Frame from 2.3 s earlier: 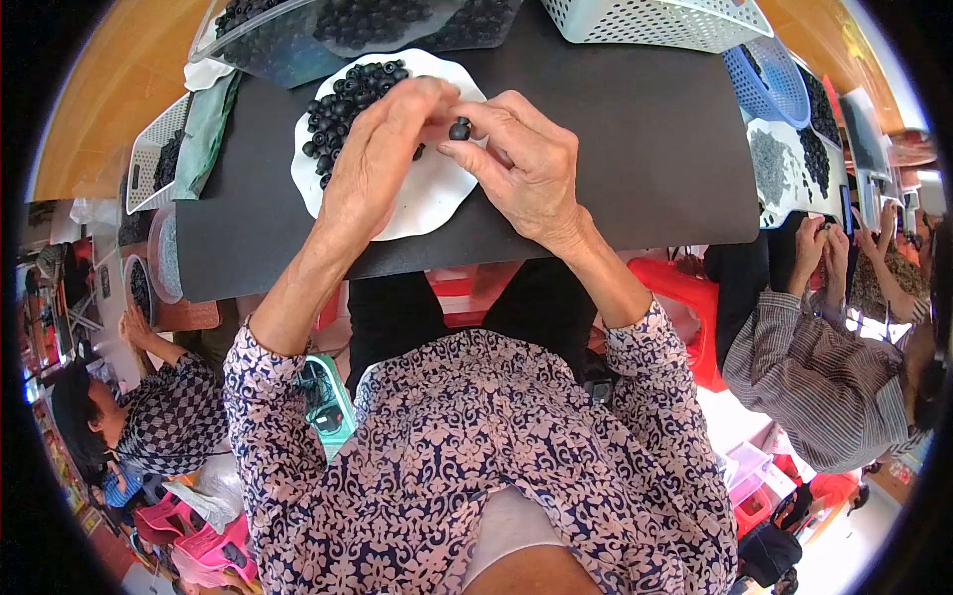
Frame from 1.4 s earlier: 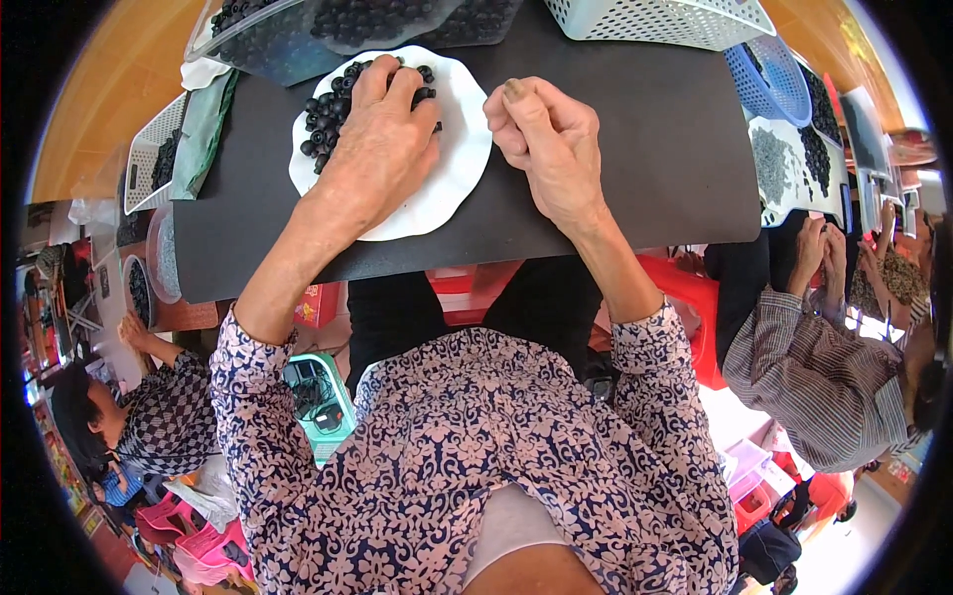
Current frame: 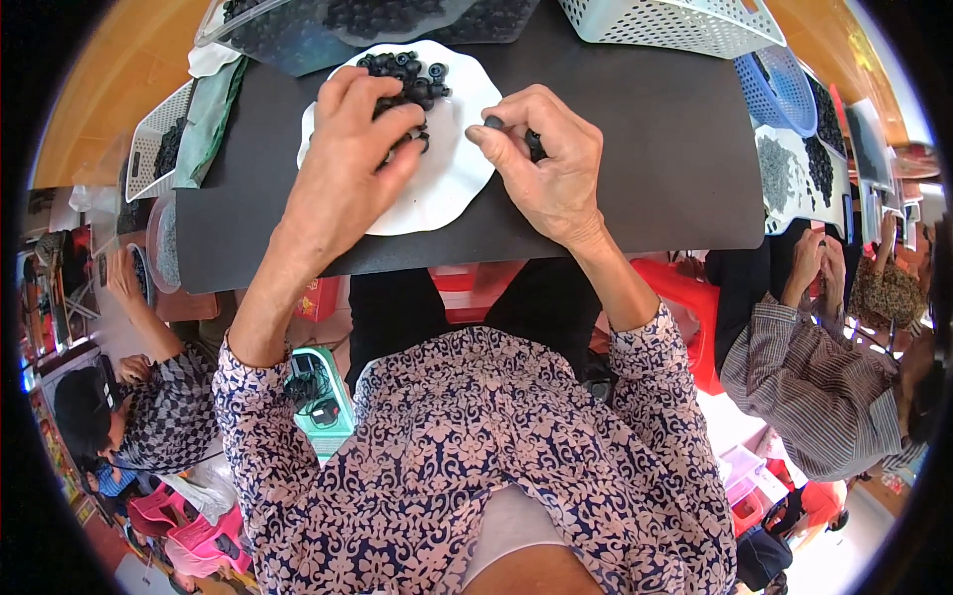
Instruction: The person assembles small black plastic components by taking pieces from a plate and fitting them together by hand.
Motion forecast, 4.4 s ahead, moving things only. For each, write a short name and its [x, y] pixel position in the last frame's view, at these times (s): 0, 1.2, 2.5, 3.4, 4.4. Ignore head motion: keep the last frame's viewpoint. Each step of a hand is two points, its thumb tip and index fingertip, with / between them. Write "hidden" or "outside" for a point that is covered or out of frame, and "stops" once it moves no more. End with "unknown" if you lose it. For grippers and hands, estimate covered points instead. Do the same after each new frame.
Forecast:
handful of black plastic parts: [533, 144] [515, 150] [506, 141] [509, 152] hidden
small black plastic part: [493, 123] [469, 139] [467, 126] [481, 124] hidden
left hand: [406, 141]/[412, 111] [435, 139]/[443, 140] [445, 119]/[448, 98] [467, 111]/[478, 148] [422, 95]/[423, 77]
right hand: [470, 135]/[497, 127] [460, 159]/[475, 137] [461, 143]/[462, 111] [471, 135]/[479, 108] [516, 93]/[493, 109]

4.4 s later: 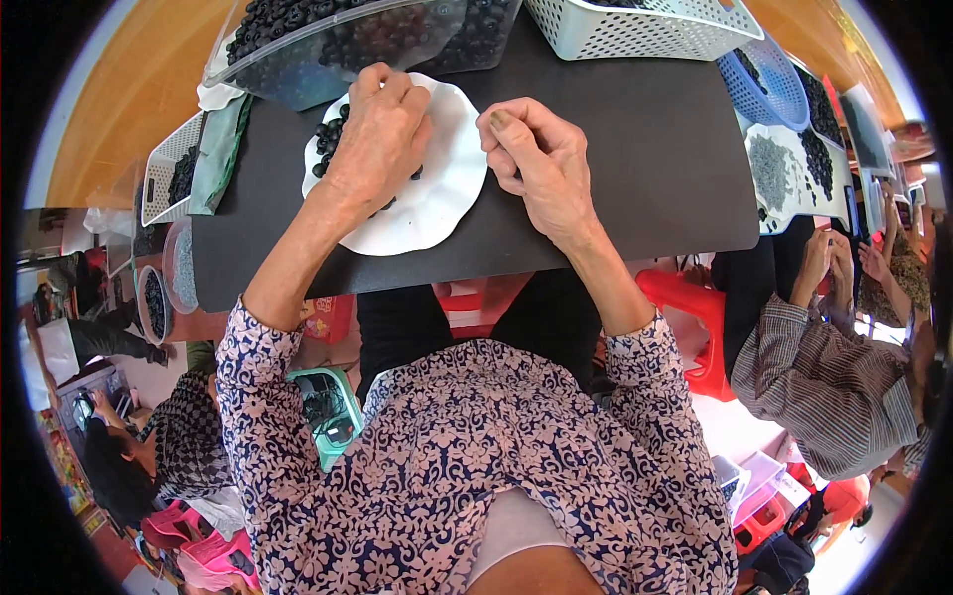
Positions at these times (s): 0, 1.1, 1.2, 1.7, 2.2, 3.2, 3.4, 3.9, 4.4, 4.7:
handful of black plastic parts: hidden hidden hidden [533, 150] [539, 155] [511, 167] [509, 173] [511, 184] [520, 185] [534, 163]
left hand: [417, 121]/[417, 105] [442, 120]/[445, 100] [455, 126]/[461, 104] [486, 129]/[483, 108] [493, 145]/[492, 160] [446, 163]/[461, 157] [450, 169]/[466, 166] [454, 136]/[462, 125] [500, 130]/[509, 119] [388, 137]/[392, 118]
right hand: [499, 115]/[480, 132] [513, 124]/[502, 106] [510, 126]/[500, 99] [489, 149]/[490, 118] [495, 149]/[494, 117] [467, 173]/[462, 129] [469, 179]/[459, 139] [470, 179]/[462, 151] [477, 171]/[479, 154] [524, 118]/[501, 119]

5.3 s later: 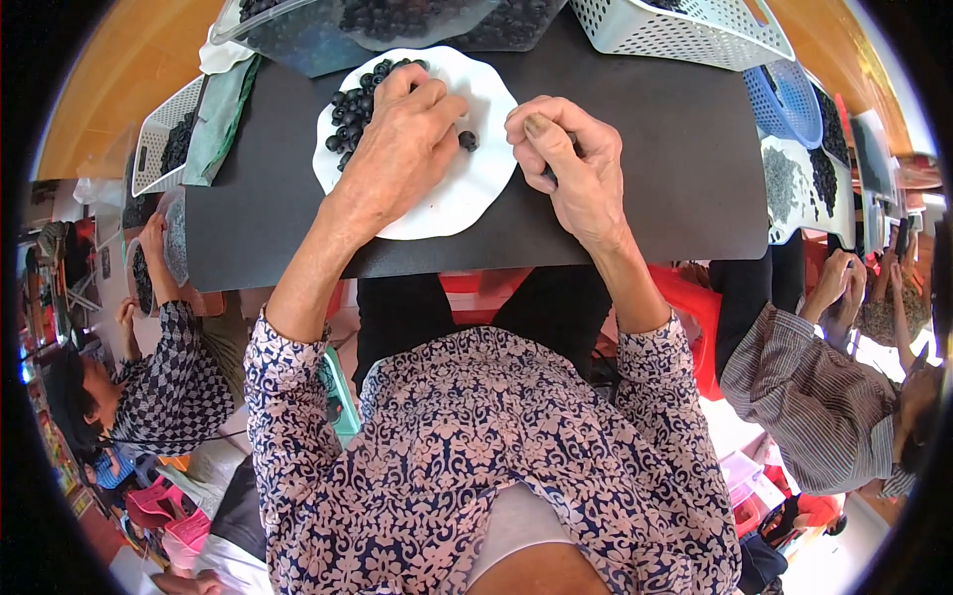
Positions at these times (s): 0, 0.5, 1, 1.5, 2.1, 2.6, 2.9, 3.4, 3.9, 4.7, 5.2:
handful of black plastic parts: [572, 149] [574, 148] [554, 150] [536, 172] [538, 178] [545, 167] [547, 169] [538, 167] [542, 149] hidden hidden
small black plastic part: hidden hidden [476, 123] [494, 141] [496, 146] [496, 140] [503, 139] [495, 146] [499, 124] hidden hidden
left hand: [445, 132]/[456, 112] [436, 139]/[437, 119] [463, 137]/[473, 125] [466, 130]/[493, 134] [490, 73]/[552, 101] [462, 85]/[505, 94] [484, 125]/[503, 140] [466, 67]/[533, 84] [433, 93]/[492, 76] [467, 240]/[495, 243] [416, 163]/[444, 167]
right hand: [530, 120]/[509, 130] [533, 118]/[511, 128] [495, 147]/[502, 110] [482, 160]/[484, 119] [483, 159]/[484, 128] [480, 162]/[484, 120] [486, 157]/[491, 111] [479, 162]/[497, 135] [490, 139]/[503, 109] [491, 94]/[486, 77] [469, 148]/[452, 119]

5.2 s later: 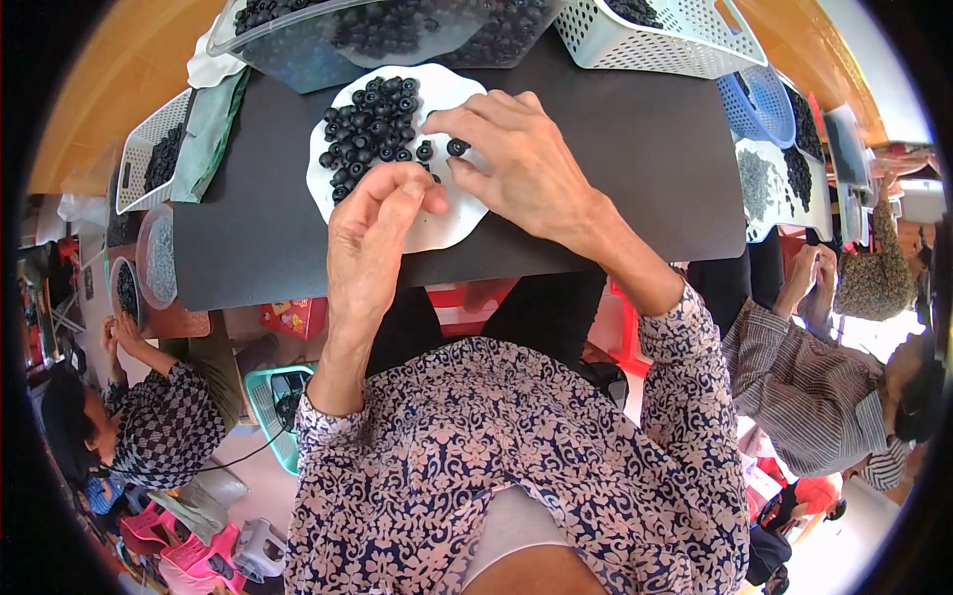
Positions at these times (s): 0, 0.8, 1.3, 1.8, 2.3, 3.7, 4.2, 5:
small black plastic part: [456, 147] [455, 162] [495, 125] hidden hidden hidden hidden hidden
left hand: [410, 181]/[437, 184] [417, 167]/[440, 159] [422, 158]/[417, 132] [415, 148]/[417, 128] [440, 151]/[438, 130] [430, 107]/[431, 84] [426, 120]/[429, 104] [440, 137]/[439, 127]
right hand: [458, 164]/[442, 137] [455, 182]/[446, 142] [480, 144]/[477, 124] [468, 149]/[464, 124] [469, 151]/[465, 121] [522, 99]/[497, 101] [494, 117]/[486, 115] [481, 143]/[477, 112]

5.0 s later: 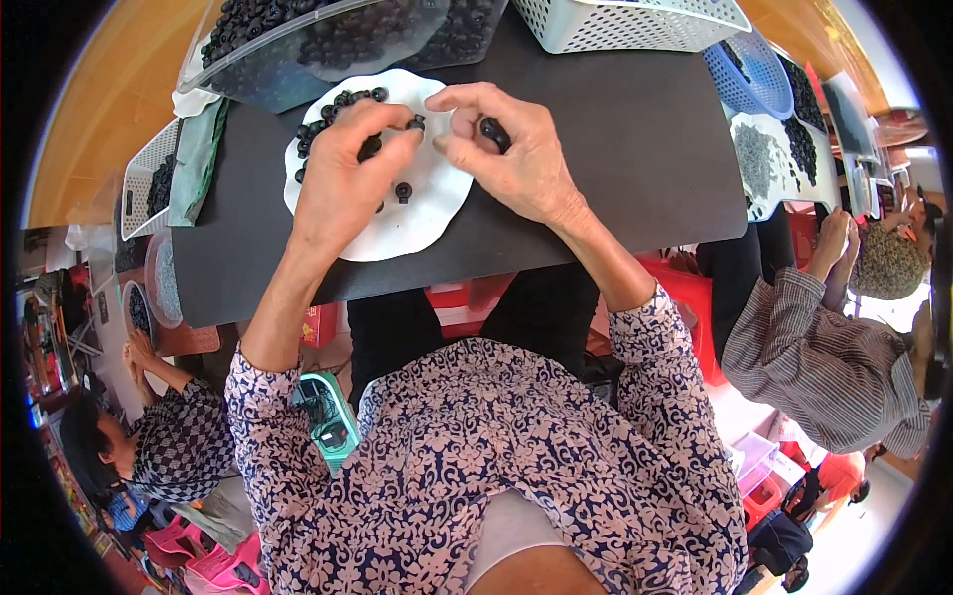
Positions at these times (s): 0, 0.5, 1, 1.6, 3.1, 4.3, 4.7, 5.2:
handful of black plastic parts: [494, 134] hidden hidden hidden [486, 138] [475, 152] stops
small black plastic part: hidden hidden hidden hidden hidden [430, 140] [434, 139] [449, 137]
left hand: [407, 141]/[408, 130] [413, 118]/[434, 113] [441, 78]/[466, 83] [391, 85]/[402, 67] [477, 70]/[510, 87] [411, 146]/[432, 142] [412, 137]/[437, 146] [444, 86]/[479, 79]
right hand: [447, 142]/[439, 112] [436, 148]/[432, 114] [414, 161]/[431, 124] [491, 90]/[482, 95] [441, 144]/[454, 122] [435, 159]/[419, 128] [427, 161]/[422, 123] [433, 151]/[429, 116]

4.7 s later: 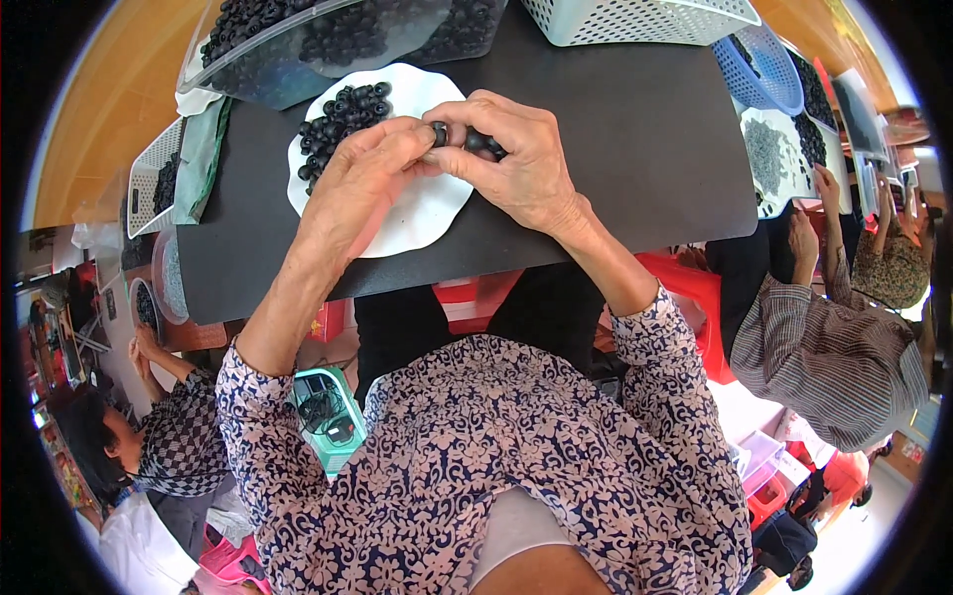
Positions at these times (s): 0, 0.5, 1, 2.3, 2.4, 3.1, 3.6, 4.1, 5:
handful of black plastic parts: [484, 144] [488, 146] [511, 123] hidden hidden hidden hidden hidden hidden
small black plastic part: [439, 134] [455, 132] [466, 94] hidden hidden hidden hidden hidden hidden
left hand: [416, 132]/[443, 141] [447, 80]/[485, 73] [430, 98]/[451, 73] [449, 242]/[477, 241] [449, 242]/[476, 240] [421, 212]/[421, 179] [419, 178]/[419, 151] [410, 161]/[420, 140] [376, 167]/[383, 154]
right hand: [433, 156]/[427, 118] [438, 145]/[434, 111] [458, 119]/[468, 84] [445, 111]/[443, 103] [443, 118]/[442, 110] [451, 159]/[410, 111] [431, 156]/[426, 138] [436, 164]/[413, 140] [424, 170]/[412, 137]

